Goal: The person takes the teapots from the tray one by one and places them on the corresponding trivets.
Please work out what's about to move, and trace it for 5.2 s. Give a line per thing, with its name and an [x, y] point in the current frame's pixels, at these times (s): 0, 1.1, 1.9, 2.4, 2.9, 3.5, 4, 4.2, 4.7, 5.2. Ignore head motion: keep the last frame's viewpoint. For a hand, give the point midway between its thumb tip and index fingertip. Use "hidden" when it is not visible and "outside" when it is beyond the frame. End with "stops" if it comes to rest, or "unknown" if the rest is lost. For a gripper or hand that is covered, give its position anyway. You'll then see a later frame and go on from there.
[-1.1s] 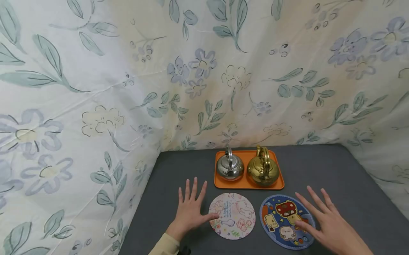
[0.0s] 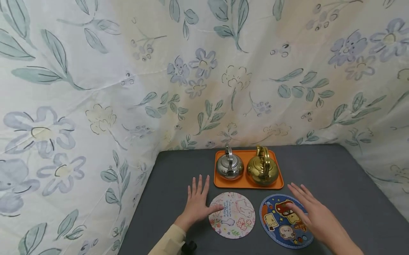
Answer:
right hand: [289, 195] [284, 193] [276, 188] [273, 181] [271, 182] [264, 180] [262, 172] [262, 168] [254, 161] [251, 157]

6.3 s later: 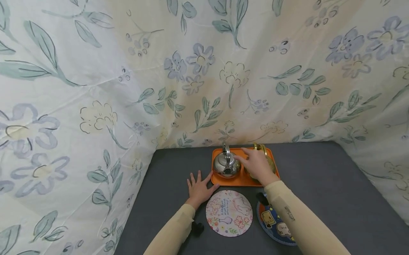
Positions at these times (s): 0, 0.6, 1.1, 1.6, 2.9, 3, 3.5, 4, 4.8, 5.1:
right hand: [239, 153] [234, 151] [231, 151] [230, 153] [228, 154] [228, 154] [229, 154] stops

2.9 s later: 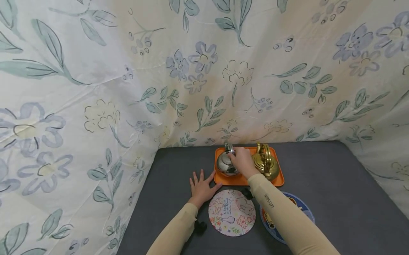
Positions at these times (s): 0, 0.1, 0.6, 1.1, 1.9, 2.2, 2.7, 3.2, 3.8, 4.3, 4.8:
silver teapot: [229, 163] [229, 163] [227, 163] [228, 163] [228, 164] [228, 166] [229, 168] [231, 168] [233, 174] [233, 177] [234, 178]
right hand: [231, 154] [231, 154] [232, 154] [233, 153] [234, 153] [235, 156] [236, 157] [239, 158] [242, 163] [243, 168] [244, 169]

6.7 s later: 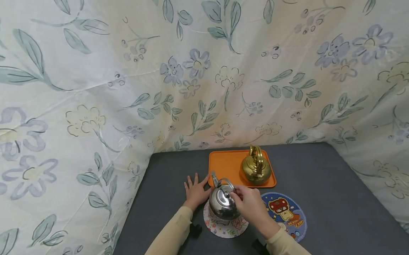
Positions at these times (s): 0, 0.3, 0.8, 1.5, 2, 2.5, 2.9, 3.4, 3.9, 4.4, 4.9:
right hand: [232, 194] [231, 196] [230, 197] [229, 197] [231, 189] [244, 169] [253, 153] [257, 147] [261, 146] [258, 158] [258, 158]

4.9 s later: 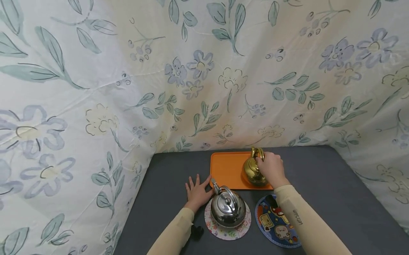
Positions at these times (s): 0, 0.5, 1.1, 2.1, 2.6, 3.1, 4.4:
gold teapot: [258, 170] [259, 170] [258, 169] [261, 175] [263, 182] [267, 188] [278, 205]
right hand: [261, 160] [262, 160] [264, 158] [270, 162] [273, 169] [278, 175] [292, 194]

